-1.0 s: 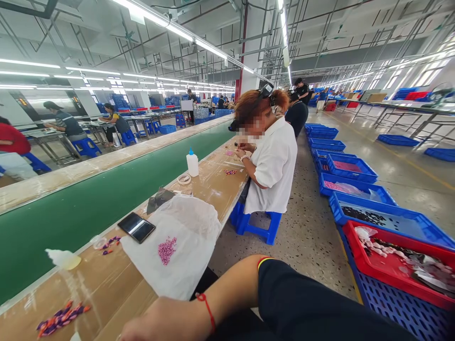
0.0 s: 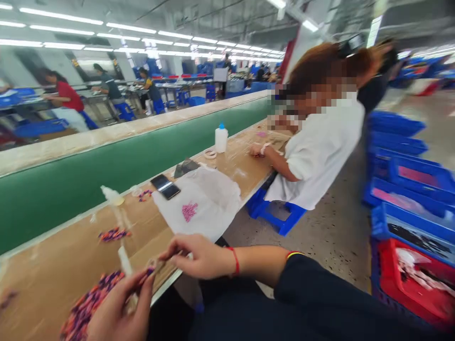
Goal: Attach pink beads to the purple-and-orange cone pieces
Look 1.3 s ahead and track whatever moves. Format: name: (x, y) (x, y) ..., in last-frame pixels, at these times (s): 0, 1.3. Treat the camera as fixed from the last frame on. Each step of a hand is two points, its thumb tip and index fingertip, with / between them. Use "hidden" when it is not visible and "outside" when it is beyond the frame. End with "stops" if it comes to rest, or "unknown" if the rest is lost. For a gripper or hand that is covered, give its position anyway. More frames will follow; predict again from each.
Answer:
purple-and-orange cone piece: (150, 271) (121, 282)
left hand: (148, 271)/(148, 268) (123, 285)/(121, 283)
right hand: (170, 264)/(167, 262) (180, 242)/(183, 246)

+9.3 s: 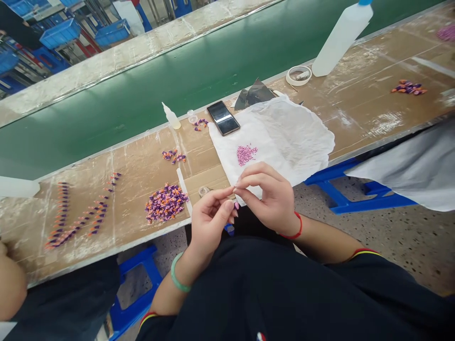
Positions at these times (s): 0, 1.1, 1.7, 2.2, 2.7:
purple-and-orange cone piece: (236, 205) (233, 202) (234, 203) (223, 204) (190, 208)
left hand: (233, 200)/(235, 191) (234, 192)/(233, 198) (230, 198)/(229, 206) (222, 200)/(218, 209) (192, 208)/(191, 210)
right hand: (237, 187)/(237, 193) (231, 190)/(237, 196) (236, 197)/(241, 204) (230, 200)/(232, 206) (214, 189)/(218, 190)

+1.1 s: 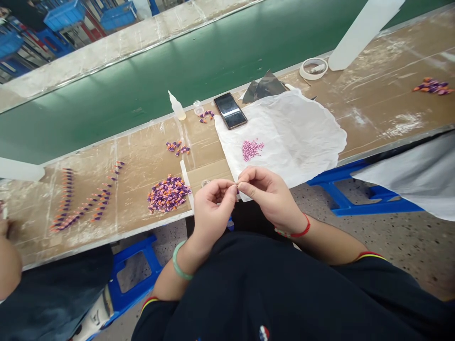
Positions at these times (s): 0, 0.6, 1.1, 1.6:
purple-and-orange cone piece: (237, 196) (238, 197) (226, 197) (192, 200)
left hand: (238, 186)/(237, 193) (234, 192)/(233, 200) (226, 193)/(222, 202) (194, 200)/(193, 202)
right hand: (237, 184)/(241, 190) (240, 191)/(245, 198) (234, 194)/(236, 200) (218, 182)/(222, 184)

